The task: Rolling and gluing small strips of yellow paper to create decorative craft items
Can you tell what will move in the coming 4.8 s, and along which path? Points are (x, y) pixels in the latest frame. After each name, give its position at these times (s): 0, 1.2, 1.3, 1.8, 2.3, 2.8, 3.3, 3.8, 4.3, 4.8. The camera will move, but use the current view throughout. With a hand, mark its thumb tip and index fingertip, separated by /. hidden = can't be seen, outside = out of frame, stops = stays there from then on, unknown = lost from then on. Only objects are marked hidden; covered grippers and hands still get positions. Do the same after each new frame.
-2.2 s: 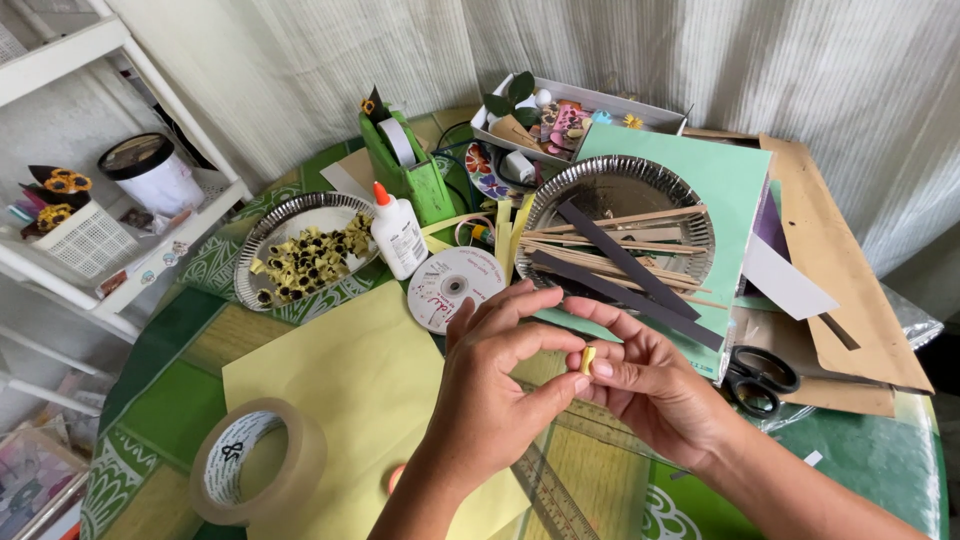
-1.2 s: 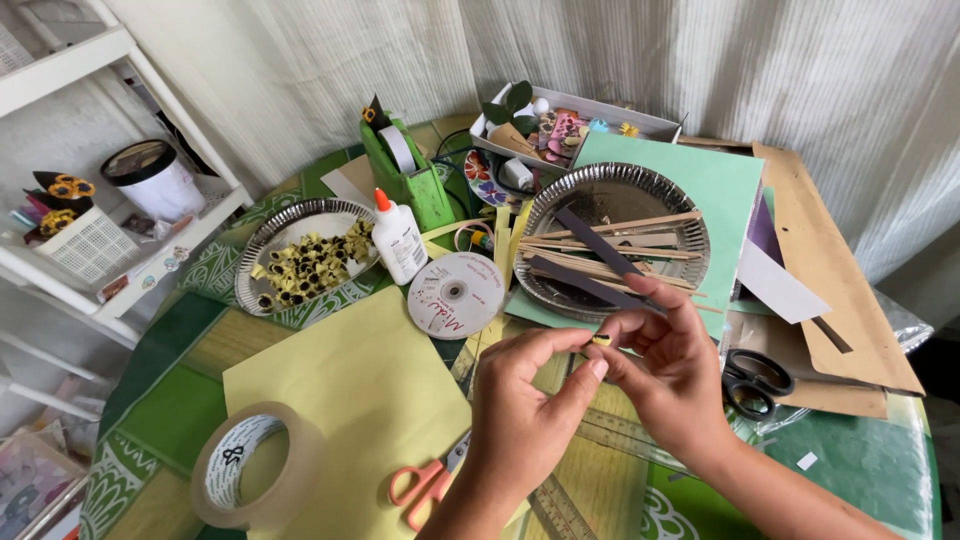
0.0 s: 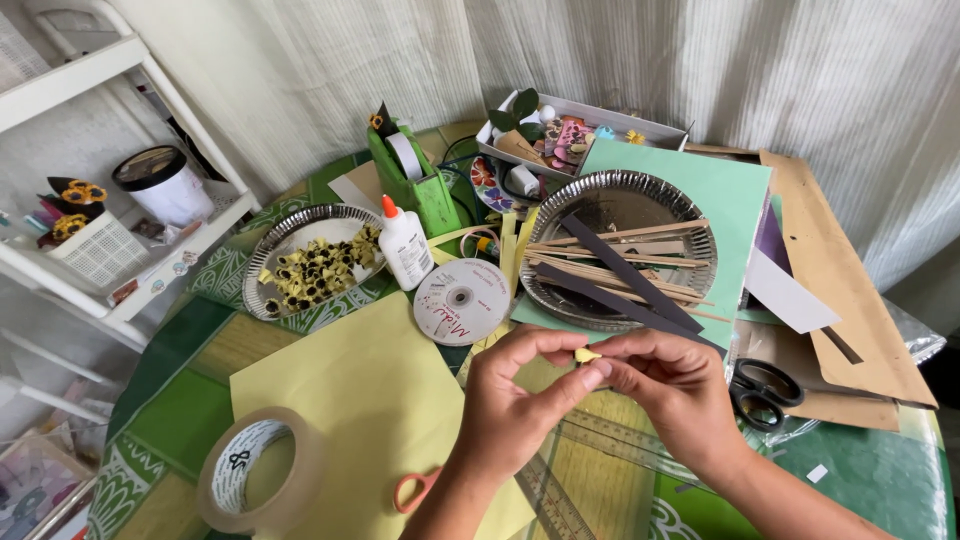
left hand: (599, 372)/(589, 343) (568, 349)/(576, 340) (574, 356)/(577, 347) (594, 378)/(583, 352) (578, 362)/(579, 351) (578, 357)/(570, 360) (572, 363)/(572, 345) (568, 356)/(569, 344) (581, 361)/(578, 341) (576, 364)/(574, 345)

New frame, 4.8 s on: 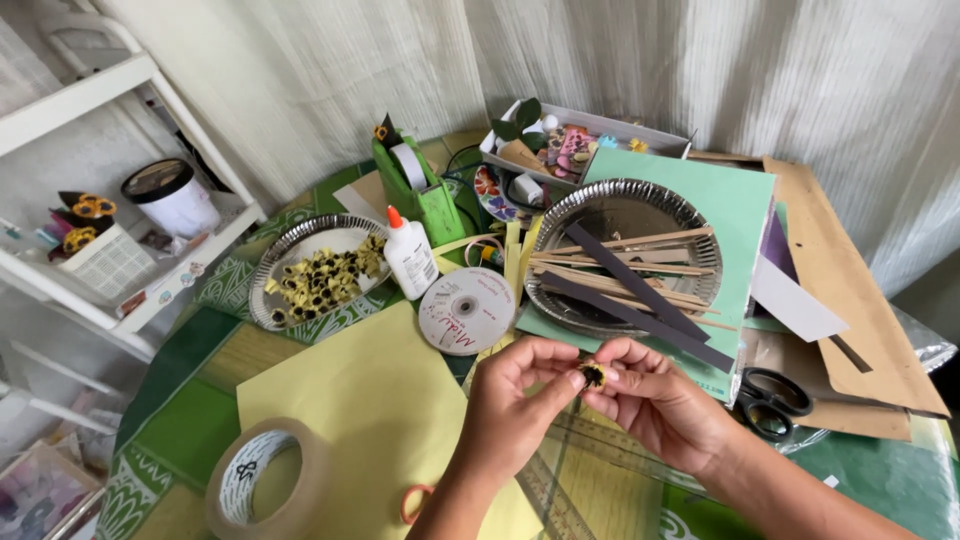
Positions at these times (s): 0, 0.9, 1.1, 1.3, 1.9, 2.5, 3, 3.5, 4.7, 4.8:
small yellow paper flower with black center: (591, 375) (554, 412) (554, 410) (552, 420) (562, 419) (547, 408) (499, 386) (448, 420) (411, 399) (414, 402)
silver foil plate of yellow paper flowers: (319, 273) (319, 273) (319, 273) (319, 273) (319, 273) (319, 273) (319, 273) (319, 273) (296, 265) (279, 257)
left hand: (583, 377)/(580, 357) (552, 430)/(549, 407) (550, 421)/(549, 409) (542, 414)/(546, 422) (554, 418)/(556, 424) (535, 404)/(539, 407) (489, 384)/(492, 391) (441, 410)/(439, 417) (395, 397)/(403, 401) (401, 398)/(406, 405)
right hand: (603, 374)/(602, 360) (561, 422)/(555, 398) (564, 420)/(553, 402) (567, 424)/(551, 407) (561, 433)/(551, 407) (571, 398)/(548, 385) (560, 417)/(544, 401) (565, 414)/(543, 397) (337, 294)/(358, 259) (331, 291)/(354, 252)

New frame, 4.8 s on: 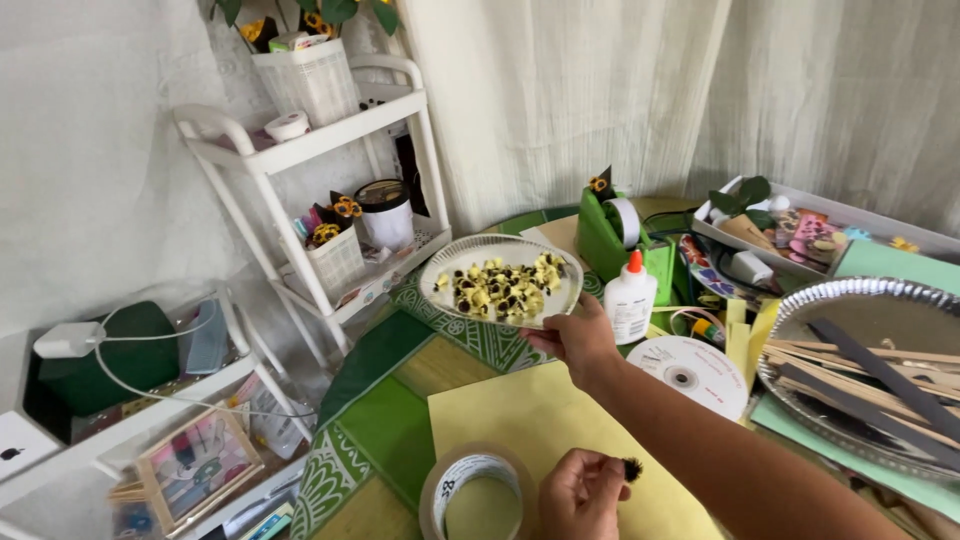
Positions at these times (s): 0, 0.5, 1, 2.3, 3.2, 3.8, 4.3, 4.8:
small yellow paper flower with black center: (630, 469) (687, 503) outside outside outside outside hidden hidden
silver foil plate of yellow paper flowers: (501, 280) (661, 454) hidden outside stops
left hand: (616, 460)/(618, 470) (607, 458)/(615, 468) (759, 531)/outside outside outside outside outside outside
right hand: (550, 325)/(570, 291) (824, 516)/(824, 425) unknown

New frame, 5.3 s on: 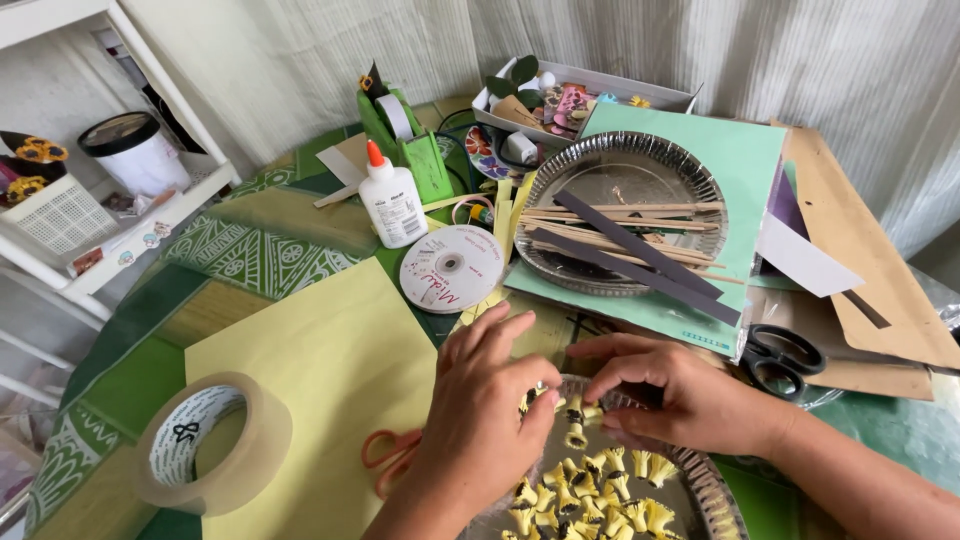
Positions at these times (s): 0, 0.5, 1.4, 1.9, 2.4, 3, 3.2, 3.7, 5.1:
left hand: (550, 394)/(552, 391) (567, 434)/(571, 456) (550, 457)/(537, 474) (563, 448)/(556, 454) (582, 437)/(581, 439) (576, 427)/(586, 426) (545, 409)/(582, 386) (539, 410)/(568, 401) (596, 473)/(585, 483)
right hand: (601, 423)/(584, 404) (614, 418)/(604, 420) (613, 431)/(583, 450) (622, 437)/(589, 451) (628, 430)/(599, 446) (643, 456)/(585, 407) (622, 439)/(570, 379) (623, 443)/(565, 381) (596, 429)/(560, 377)

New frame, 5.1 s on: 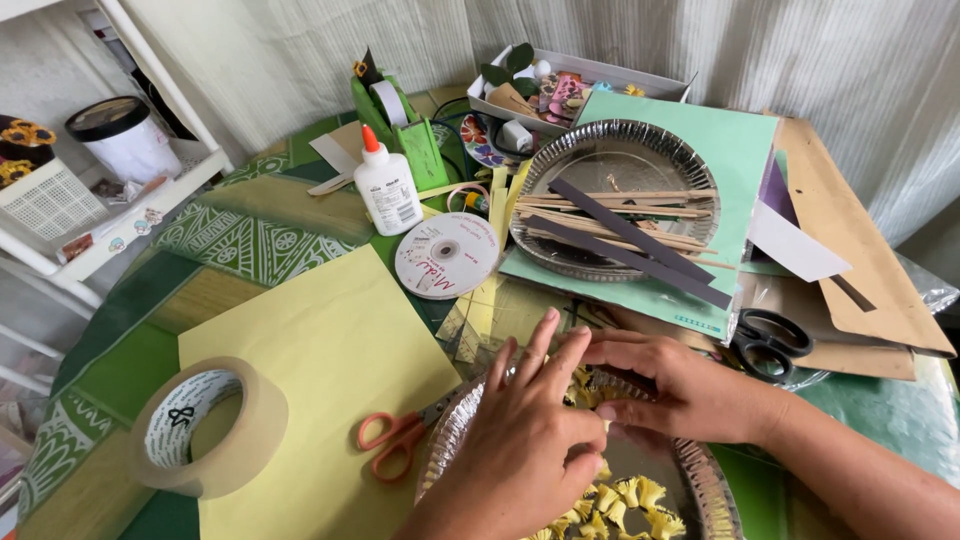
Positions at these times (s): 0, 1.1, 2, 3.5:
left hand: (593, 456)/(582, 465) (542, 463)/(535, 473) (574, 473)/(572, 486) (513, 487)/(501, 474)
right hand: (593, 412)/(557, 361) (599, 393)/(555, 355) (597, 401)/(556, 362) (592, 397)/(551, 356)

